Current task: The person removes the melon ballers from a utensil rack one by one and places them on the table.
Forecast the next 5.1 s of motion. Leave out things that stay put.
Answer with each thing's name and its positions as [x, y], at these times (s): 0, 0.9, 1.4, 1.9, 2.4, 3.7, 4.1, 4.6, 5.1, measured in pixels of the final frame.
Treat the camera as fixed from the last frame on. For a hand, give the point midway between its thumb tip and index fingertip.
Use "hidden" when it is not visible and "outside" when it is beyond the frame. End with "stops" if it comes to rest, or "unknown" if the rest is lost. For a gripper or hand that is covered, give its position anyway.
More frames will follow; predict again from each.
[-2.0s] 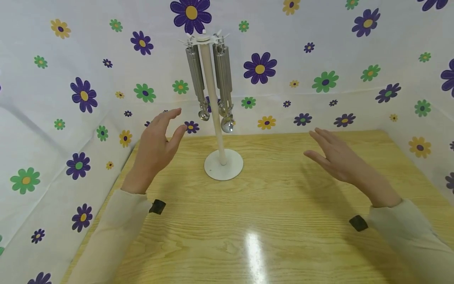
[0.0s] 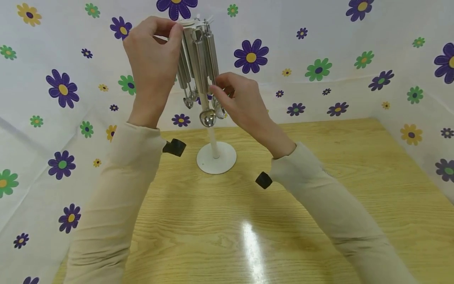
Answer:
large steel melon baller: [203, 76] [195, 79] [196, 77] [214, 76] [237, 92] [249, 142] [246, 149] [244, 151] [242, 155]
left hand: [181, 29] [176, 32] [177, 33] [176, 35] stops
right hand: [213, 88] [196, 78] [197, 76] [217, 76] [239, 89] [250, 135] [247, 140] [245, 143] [242, 146]

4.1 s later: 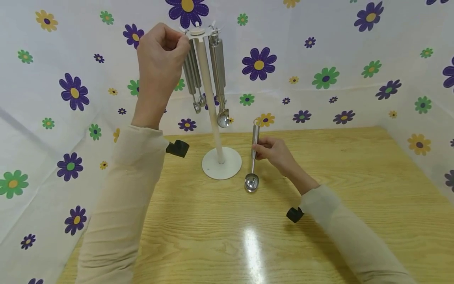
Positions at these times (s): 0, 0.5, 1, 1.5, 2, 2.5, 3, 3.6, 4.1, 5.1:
large steel melon baller: [254, 155] [251, 157] [249, 161] [249, 163] stops
right hand: [253, 146] [251, 148] [248, 151] [247, 152] [247, 155] [247, 157] [247, 142] [242, 108] [232, 89] [216, 78]

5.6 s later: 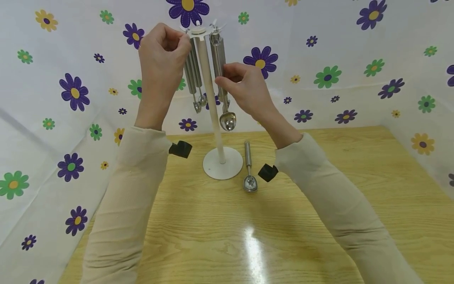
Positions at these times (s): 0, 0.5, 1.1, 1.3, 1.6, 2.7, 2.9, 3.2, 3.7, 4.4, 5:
large steel melon baller: [222, 81] [227, 80] [248, 88] [252, 95] [261, 108] [275, 142] [270, 151] [266, 157] [267, 158] [264, 160] [262, 164]
right hand: [218, 79] [224, 77] [245, 86] [249, 92] [259, 103] [272, 134] [268, 142] [264, 148] [265, 148] [262, 150] [259, 155]

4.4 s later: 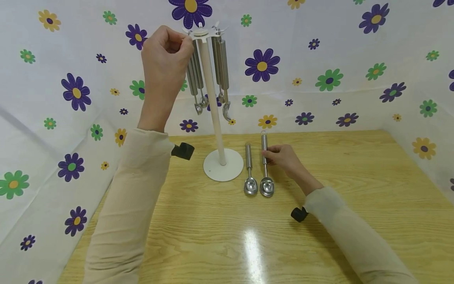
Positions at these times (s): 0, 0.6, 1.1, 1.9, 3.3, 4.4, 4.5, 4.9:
large steel melon baller: [224, 80] [224, 80] [224, 80] [224, 80] [224, 80] [224, 80] [227, 80] [237, 75]
right hand: [263, 152] [260, 157] [258, 159] [258, 160] [237, 86] [221, 77] [224, 76] [233, 75]

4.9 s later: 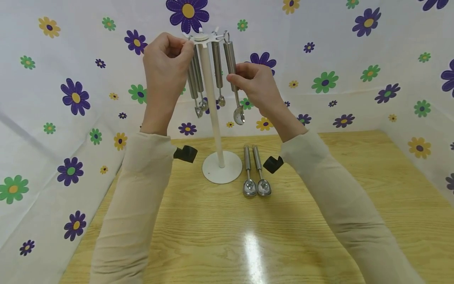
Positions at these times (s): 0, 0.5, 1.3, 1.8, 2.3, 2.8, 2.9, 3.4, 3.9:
large steel melon baller: [233, 78] [246, 81] [277, 115] [287, 135] [285, 156] [282, 162] [282, 163] [279, 165] [277, 165]
right hand: [230, 78] [243, 82] [272, 112] [282, 129] [280, 147] [278, 153] [277, 154] [275, 154] [273, 155]

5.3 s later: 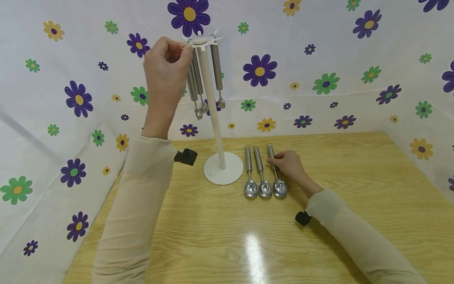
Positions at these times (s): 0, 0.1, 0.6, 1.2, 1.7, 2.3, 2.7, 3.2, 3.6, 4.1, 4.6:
small steel melon baller: [217, 74] [217, 74] [217, 74] [217, 74] [217, 74] [217, 74] [217, 74] [217, 74] [222, 80] [222, 84] [229, 81]
left hand: [191, 52] [191, 51] [190, 49] [187, 48] [184, 45] [173, 35] [193, 40] [196, 45] [191, 46] stops
right hand: [270, 160] [270, 160] [272, 153] [258, 127] [247, 108] [239, 97] [236, 89] [231, 84] [224, 83] [219, 82] [224, 81]

